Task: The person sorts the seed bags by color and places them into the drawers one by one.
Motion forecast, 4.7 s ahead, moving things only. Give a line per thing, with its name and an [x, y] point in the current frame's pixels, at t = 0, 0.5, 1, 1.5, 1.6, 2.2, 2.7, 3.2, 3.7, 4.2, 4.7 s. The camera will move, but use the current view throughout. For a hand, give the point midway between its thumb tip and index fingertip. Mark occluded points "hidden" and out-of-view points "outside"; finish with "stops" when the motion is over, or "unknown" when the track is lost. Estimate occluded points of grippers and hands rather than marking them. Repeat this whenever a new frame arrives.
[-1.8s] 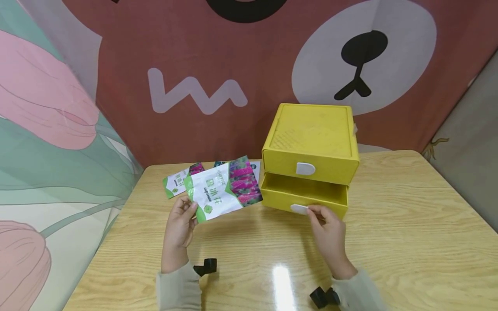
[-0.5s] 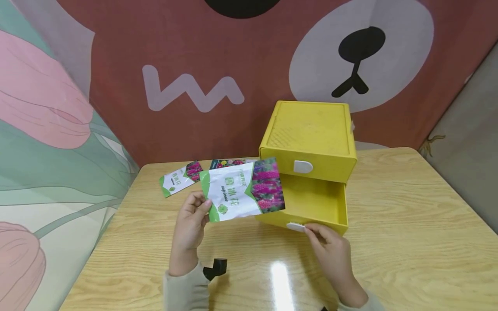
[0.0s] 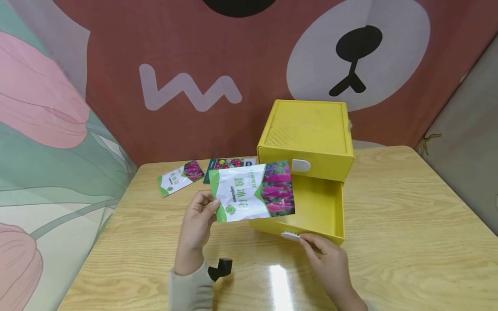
white and green seed packet with magenta flowers: [252, 192] [261, 195] [272, 198] [283, 199] [281, 198] [287, 194] [297, 198] [295, 205] [295, 212] stops
yellow drawer with white handle: [300, 214] [299, 225] stops
left hand: [220, 197] [227, 198] [236, 198] [244, 198] [244, 198] [250, 192] [261, 187] [262, 188] [264, 195] [267, 199] [274, 195]
right hand: [303, 241] [305, 241] [316, 221] [322, 205] [323, 204] [327, 198] [337, 197] [335, 198] [330, 204] [321, 210] [313, 201]

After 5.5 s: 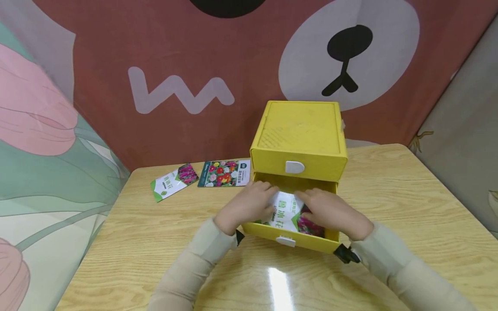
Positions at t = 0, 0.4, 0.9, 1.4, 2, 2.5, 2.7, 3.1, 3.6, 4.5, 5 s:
white and green seed packet with magenta flowers: [288, 213] [287, 214] [288, 219] [289, 221] [282, 223] stops
left hand: [279, 199] [282, 203] [283, 208] [275, 193] [260, 189] [246, 185] [239, 184] [224, 185] [207, 187] [184, 193] [175, 192]
right hand: [300, 206] [302, 207] [298, 213] [284, 208] [276, 215] [262, 215] [255, 211] [243, 204] [225, 196] [217, 191] [214, 190]

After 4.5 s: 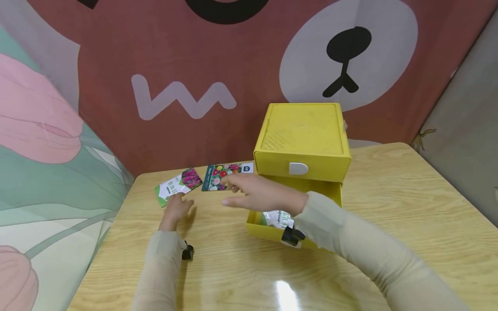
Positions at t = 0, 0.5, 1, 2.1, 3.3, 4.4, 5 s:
white and green seed packet with magenta flowers: [178, 186] [178, 186] [179, 184] [180, 183] [180, 184] [181, 182] [166, 166]
left hand: [189, 197] [180, 196] [173, 198] [170, 195] [165, 199] [160, 190] [146, 180]
right hand: [222, 194] [219, 192] [217, 194] [217, 197] [211, 199] [199, 196] [197, 189]

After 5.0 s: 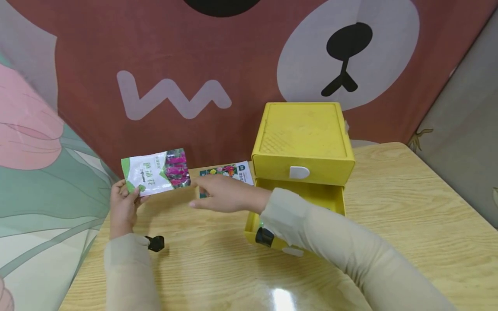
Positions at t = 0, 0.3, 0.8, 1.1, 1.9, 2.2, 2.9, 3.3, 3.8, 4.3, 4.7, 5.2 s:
white and green seed packet with magenta flowers: [156, 172] [154, 164] [155, 159] [156, 159] [176, 163] [185, 163] [196, 164] [205, 164] [216, 165] [229, 168] [240, 172] [255, 175]
left hand: [135, 185] [131, 176] [133, 171] [133, 170] [147, 168] [154, 170] [159, 166] [165, 164] [176, 163] [186, 165] [197, 168] [212, 173]
right hand: [191, 196] [191, 192] [197, 180] [200, 174] [214, 164] [219, 161] [232, 150] [241, 147] [255, 145] [269, 147] [281, 150] [296, 154]

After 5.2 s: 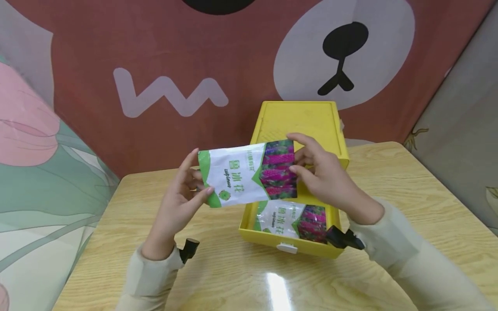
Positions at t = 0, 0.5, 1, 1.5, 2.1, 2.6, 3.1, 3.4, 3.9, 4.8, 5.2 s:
white and green seed packet with magenta flowers: [249, 173] [263, 179] [274, 183] [282, 192] [291, 210] [292, 218] stops
left hand: [207, 171] [222, 176] [233, 178] [245, 183] [259, 196] [262, 205] [267, 212] [269, 212] [271, 203] [276, 203] [280, 209]
right hand: [290, 152] [304, 158] [315, 164] [322, 175] [326, 197] [324, 210] [319, 217] [317, 215] [315, 206] [305, 206] [305, 211]

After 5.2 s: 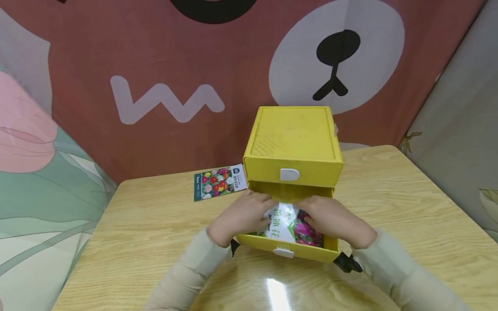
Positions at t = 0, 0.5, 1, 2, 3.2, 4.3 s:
yellow drawer with white handle: [289, 230] [289, 230] [289, 230] [289, 230] [291, 224] [291, 206]
left hand: [276, 213] [278, 214] [268, 212] [243, 224] [250, 222] [253, 204]
right hand: [301, 214] [301, 222] [304, 226] [342, 229] [333, 230] [337, 212]

